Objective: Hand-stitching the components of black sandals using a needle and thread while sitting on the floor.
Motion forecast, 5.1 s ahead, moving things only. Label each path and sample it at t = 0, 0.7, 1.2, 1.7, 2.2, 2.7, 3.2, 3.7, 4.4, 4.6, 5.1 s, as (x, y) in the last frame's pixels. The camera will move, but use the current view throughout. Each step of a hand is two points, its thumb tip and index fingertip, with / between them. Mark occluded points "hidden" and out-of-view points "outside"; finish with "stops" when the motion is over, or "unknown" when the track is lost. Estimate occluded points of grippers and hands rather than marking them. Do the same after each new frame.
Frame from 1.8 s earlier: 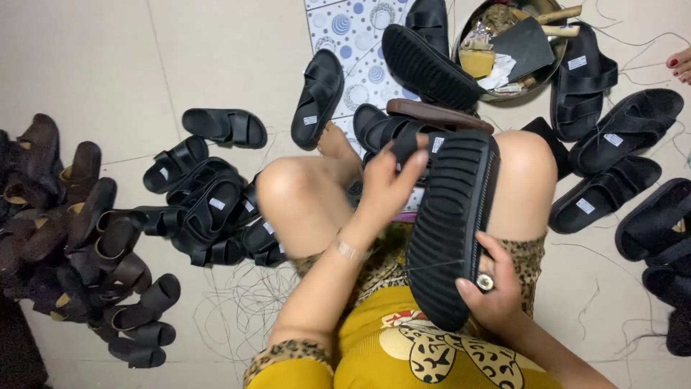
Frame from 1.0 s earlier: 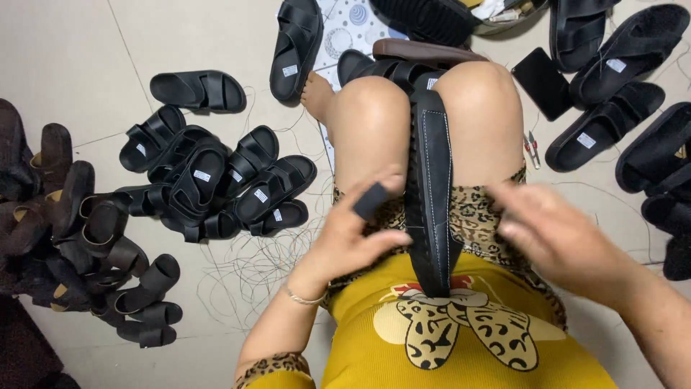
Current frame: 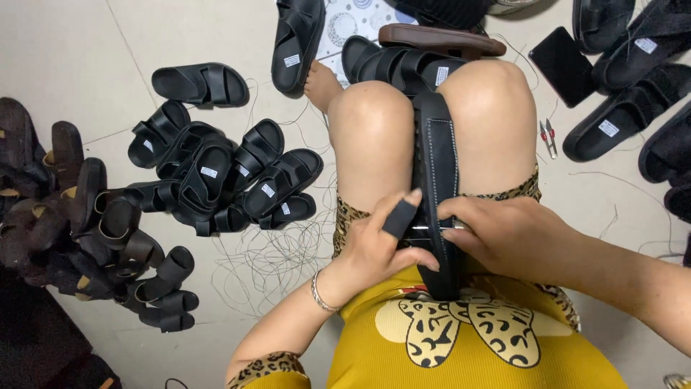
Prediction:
stitching awl with metal needle: (458, 227) (592, 212) (493, 230) (480, 228) (456, 225) (515, 224) hidden hidden (487, 217) (591, 142) (479, 214)
thin stitching thread: (419, 240) (417, 226) (421, 230) (441, 233) (411, 238) (441, 225) (447, 224) (472, 205) (450, 224) (456, 216) (440, 215)
left hand: (435, 268)/(414, 193) (375, 218)/(381, 206) (400, 246)/(390, 254) (438, 271)/(417, 185) (382, 263)/(396, 263) (367, 211)/(365, 194) (395, 230)/(399, 213) (368, 214)/(375, 195) (420, 258)/(385, 273) (317, 213)/(325, 209) (428, 249)/(418, 169)
right hand: (451, 234)/(443, 215) (573, 228)/(533, 193) (499, 240)/(461, 216) (498, 252)/(456, 229) (455, 236)/(451, 210) (507, 236)/(487, 214) (489, 242)/(464, 217) (579, 150)/(575, 129) (484, 188)/(504, 233) (572, 143)/(585, 98) (492, 230)/(448, 210)

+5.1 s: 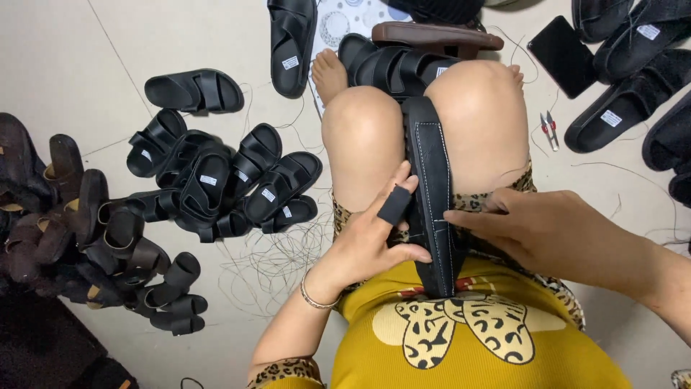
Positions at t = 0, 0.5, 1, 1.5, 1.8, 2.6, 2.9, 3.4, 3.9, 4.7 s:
stitching awl with metal needle: (480, 218) (482, 217) (449, 219) (576, 216) (583, 242) hidden hidden (509, 225) (496, 201) (472, 208)
thin stitching thread: (441, 223) (441, 223) (411, 238) (466, 220) (435, 221) (448, 227) (459, 212) (429, 249) (452, 218) (496, 174)
left hand: (429, 259)/(416, 177) (432, 253)/(417, 178) (380, 257)/(385, 256) (359, 217)/(362, 215) (334, 208)/(328, 185) (411, 243)/(412, 223) (361, 220)/(372, 216) (434, 299)/(393, 294) (430, 272)/(390, 288) (430, 253)/(411, 167)
right hand: (494, 234)/(448, 215) (515, 242)/(456, 214) (453, 226)/(444, 208) (550, 238)/(516, 183) (545, 266)/(537, 262) (501, 263)/(491, 254) (550, 178)/(549, 152) (484, 238)/(456, 192) (486, 163)/(507, 206) (486, 229)/(449, 206)

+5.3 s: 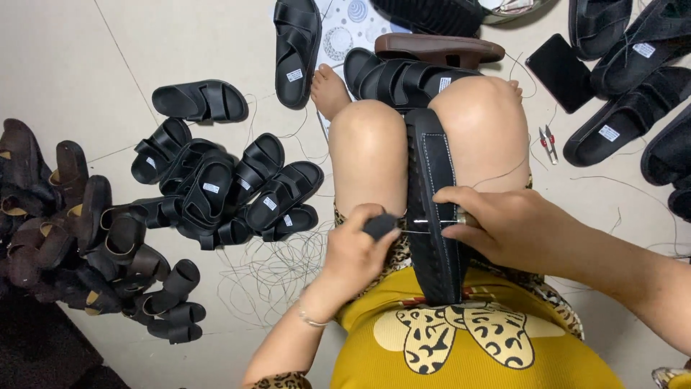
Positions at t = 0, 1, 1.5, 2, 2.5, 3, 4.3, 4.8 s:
stitching awl with metal needle: (460, 219) (530, 232) (498, 240) (502, 239) (506, 238) (511, 237) (464, 214) (456, 213)
thin stitching thread: (415, 231) (446, 220) (446, 222) (447, 216) (460, 207) (425, 220) (518, 173) (410, 223)
left hand: (397, 233)/(384, 215) (355, 215)/(350, 194) (391, 224)/(392, 206) (408, 231)/(413, 214) (374, 224)/(382, 204) (425, 242)/(388, 249) (435, 255)/(410, 177) (381, 246)/(398, 240)
right hand: (449, 234)/(442, 201) (498, 273)/(487, 246) (466, 262)/(465, 223) (487, 201)/(472, 194) (589, 135)/(589, 119) (485, 240)/(455, 250) (496, 233)/(449, 208) (453, 224)/(445, 196)

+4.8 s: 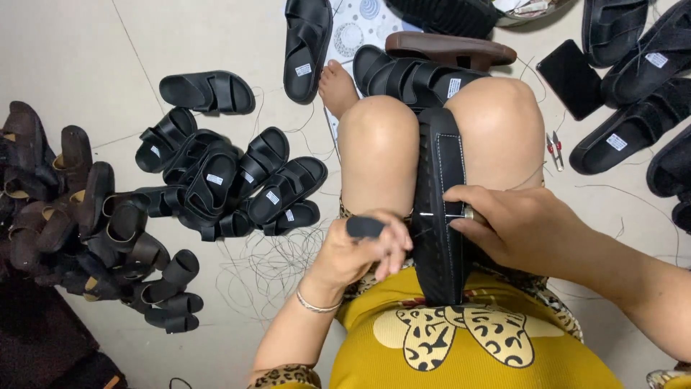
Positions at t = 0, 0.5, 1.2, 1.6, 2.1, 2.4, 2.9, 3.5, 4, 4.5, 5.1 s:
stitching awl with metal needle: (461, 214) (530, 216) hidden hidden outside (689, 173) (592, 200) (489, 230) (456, 230) (477, 222) (510, 235)
thin stitching thread: (416, 221) (454, 216) (462, 226) (460, 198) (442, 221) (438, 245) (447, 231) (443, 232) (443, 232) (423, 223) (450, 222)
left hand: (386, 242)/(403, 238) (375, 211)/(376, 197) (481, 294)/(432, 239) (466, 297)/(414, 210) (411, 287)/(415, 299) (392, 207)/(386, 183) (289, 105)/(301, 124) (432, 264)/(417, 174) (438, 255)/(410, 170) (403, 239)/(410, 239) (390, 230)/(379, 210)
right hand: (458, 225)/(452, 196) (500, 229)/(485, 216) (479, 260)/(473, 261) (485, 189)/(489, 196) outside (489, 295)/(481, 284) (520, 189)/(515, 200) (496, 251)/(460, 227) (464, 241)/(462, 226) (465, 237)/(470, 197) (479, 245)/(475, 250)

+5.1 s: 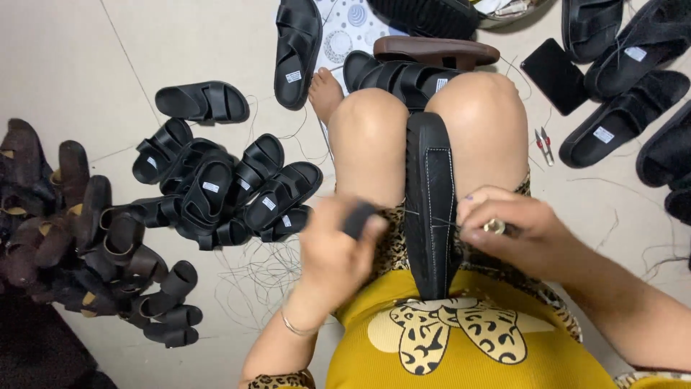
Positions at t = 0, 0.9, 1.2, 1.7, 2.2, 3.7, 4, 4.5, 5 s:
stitching awl with metal needle: (494, 227) (492, 236) (492, 239) (480, 224) (469, 211) (546, 175) (650, 146) (465, 205) (458, 200)
thin stitching thread: (437, 218) (446, 214) (438, 227) (435, 213) (477, 176) (439, 213) (438, 211) (431, 209) (405, 202)
left hand: (378, 227)/(367, 208) (392, 232)/(360, 253) (369, 188)/(389, 181) (291, 98)/(311, 106) (406, 232)/(391, 156) (361, 208)/(365, 194) (249, 175)/(243, 164) (419, 234)/(402, 165) (385, 220)/(382, 209)
right hand: (465, 238)/(462, 243) (687, 64)/(685, 63) (472, 244)/(458, 211) (487, 170)/(492, 205) (482, 234)/(439, 208) (552, 223)/(523, 186) (597, 177)/(581, 147) (485, 218)/(447, 207) (452, 213)/(448, 184)

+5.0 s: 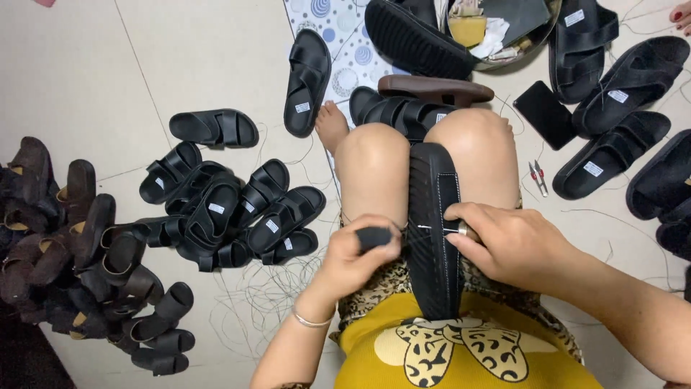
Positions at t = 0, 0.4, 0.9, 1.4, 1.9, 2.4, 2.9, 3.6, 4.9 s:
stitching awl with metal needle: (460, 228) (468, 236) (602, 236) (493, 231) (512, 233) (531, 235) (510, 237) (483, 238) (562, 241)
thin stitching thread: (410, 229) (440, 236) (442, 237) (440, 239) (432, 236) (445, 237) (412, 211) (492, 209) (459, 234)
left hand: (391, 246)/(388, 234) (417, 247)/(421, 222) (355, 231)/(348, 223) (454, 271)/(444, 278) (378, 237)/(384, 225) (370, 261)/(386, 260) (350, 112)/(361, 107) (425, 263)/(413, 181) (369, 218)/(361, 231)
right hand: (454, 241)/(450, 213) (485, 242)/(475, 221) (545, 225)/(548, 215) (455, 239)/(450, 245) (476, 206)/(468, 210) (504, 222)/(501, 194) (488, 257)/(469, 280) (483, 261)/(448, 233) (540, 250)/(508, 218)

